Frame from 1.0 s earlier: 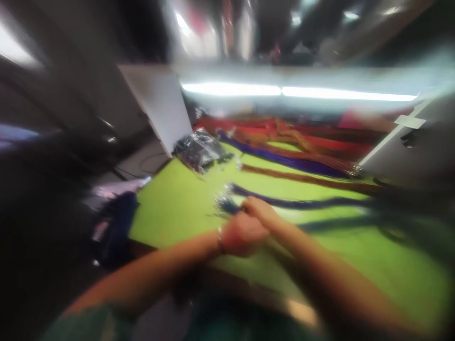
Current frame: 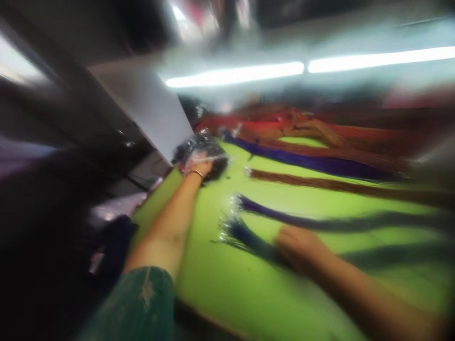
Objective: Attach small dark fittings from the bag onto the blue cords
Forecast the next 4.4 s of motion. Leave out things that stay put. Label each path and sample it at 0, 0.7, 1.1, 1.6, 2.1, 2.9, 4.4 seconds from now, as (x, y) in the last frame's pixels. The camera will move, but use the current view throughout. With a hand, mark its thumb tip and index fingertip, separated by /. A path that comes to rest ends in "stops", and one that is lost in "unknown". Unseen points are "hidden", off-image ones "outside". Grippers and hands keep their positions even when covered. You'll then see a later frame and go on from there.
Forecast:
small dark fitting: hidden hidden hidden (231, 192) (235, 203) (246, 208) (258, 214)
bundle of blue cords with metal tips: (274, 256) (276, 256) (280, 266) (274, 257) stops
right hand: (279, 243)/(285, 252) (277, 243)/(281, 246) (277, 247)/(278, 250) (244, 240)/(247, 235) (263, 223)/(263, 230) (273, 212)/(269, 214) (263, 222)/(265, 227)

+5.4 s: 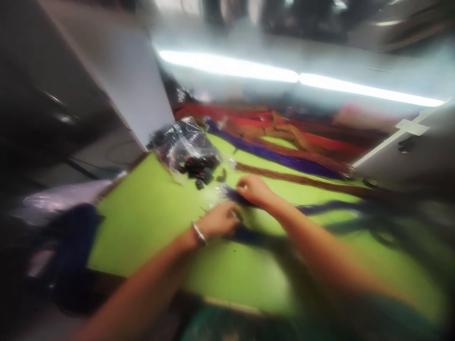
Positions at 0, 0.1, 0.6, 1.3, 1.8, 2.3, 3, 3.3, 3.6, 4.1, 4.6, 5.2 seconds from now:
small dark fitting: (238, 215) (238, 215) (245, 211) (242, 197) (244, 198) (245, 199) (247, 198) (238, 196) (242, 197) (244, 198) stops
left hand: (241, 221)/(241, 217) (240, 222)/(242, 219) (245, 217)/(247, 210) (240, 199)/(244, 193) (244, 202)/(244, 195) (245, 203)/(243, 196) (245, 204)/(244, 196) (240, 199)/(239, 191) (242, 200)/(242, 192) (242, 202)/(244, 194) (242, 203)/(242, 194) (244, 208)/(245, 197)
right hand: (240, 190)/(239, 192) (234, 188)/(235, 192) (240, 182)/(241, 187) (253, 203)/(252, 209) (257, 205)/(256, 212) (251, 204)/(250, 210) (253, 205)/(253, 210) (255, 202)/(258, 207) (255, 202)/(257, 208) (254, 203)/(255, 209) stops

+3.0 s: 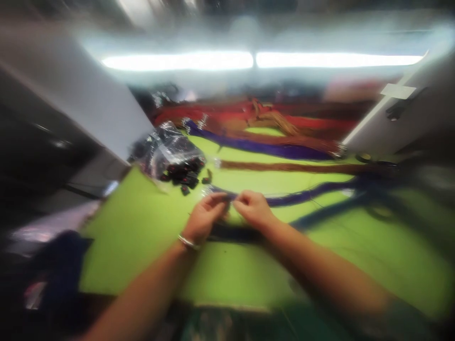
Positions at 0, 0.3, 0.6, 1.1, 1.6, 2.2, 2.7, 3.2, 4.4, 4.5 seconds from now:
small dark fitting: (229, 198) (220, 197) (223, 198) (225, 198) (226, 197) (230, 198) (230, 198) (231, 199) (221, 198) (223, 198)
right hand: (238, 203)/(238, 208) (239, 200)/(242, 205) (239, 200)/(241, 206) (236, 202)/(239, 208) (236, 202)/(236, 207) (235, 202)/(238, 208) (236, 202)/(235, 207) (236, 205)/(237, 210) (224, 160)/(225, 163) (237, 146)/(237, 149)

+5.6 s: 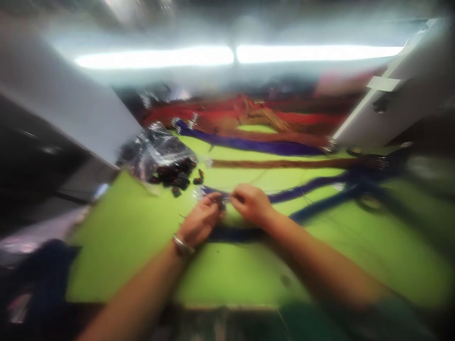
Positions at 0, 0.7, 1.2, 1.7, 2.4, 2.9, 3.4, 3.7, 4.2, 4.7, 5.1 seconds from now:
small dark fitting: (222, 199) (226, 197) (229, 198) (229, 200) (234, 207) hidden hidden hidden hidden hidden hidden
small dark fitting: hidden hidden hidden hidden hidden hidden hidden hidden (202, 171) (206, 188) (207, 189)
left hand: (221, 205)/(220, 195) (225, 206)/(223, 198) (227, 208)/(227, 199) (228, 207)/(228, 197) (237, 215)/(237, 205) (310, 256)/(324, 247) unknown
right hand: (233, 198)/(234, 203) (233, 200)/(232, 205) (235, 201)/(237, 205) (235, 196)/(236, 202) (245, 195)/(245, 198) (239, 182)/(240, 184) (231, 174)/(231, 176) (231, 173)/(229, 175) (225, 175)/(225, 176) (218, 186)/(219, 191) (218, 187)/(219, 190)

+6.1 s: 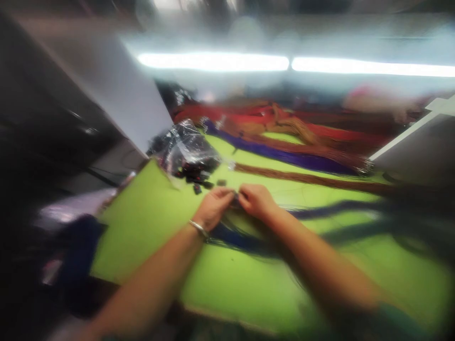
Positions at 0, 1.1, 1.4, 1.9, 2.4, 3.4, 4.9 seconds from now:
small dark fitting: (235, 194) (221, 184) (221, 189) (222, 188) (225, 189) (228, 189) (232, 192)
left hand: (236, 195)/(236, 191) (223, 183)/(223, 181) (224, 184)/(224, 183) (223, 184)/(225, 182) (226, 187)/(228, 183) (228, 190)/(228, 184) (233, 192)/(230, 188)

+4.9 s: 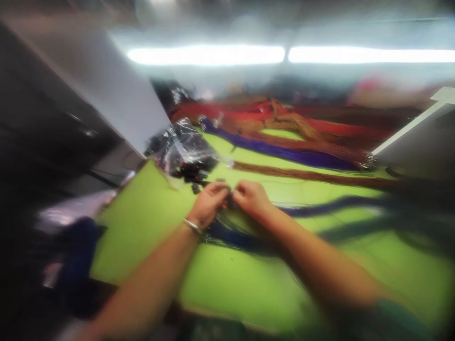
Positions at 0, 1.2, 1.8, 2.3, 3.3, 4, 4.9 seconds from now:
small dark fitting: (230, 191) (221, 184) (219, 184) (222, 188) (225, 190) (227, 192) (268, 211)
left hand: (230, 191)/(228, 186) (222, 184)/(221, 181) (222, 185)/(222, 181) (222, 186)/(226, 184) (224, 188)/(229, 187) (230, 192)/(229, 187) (268, 220)/(267, 209)
right hand: (237, 192)/(237, 196) (231, 205)/(234, 206) (226, 216)/(228, 220) (232, 198)/(232, 204) (235, 196)/(236, 203) (235, 196)/(236, 204) (279, 146)/(276, 155)

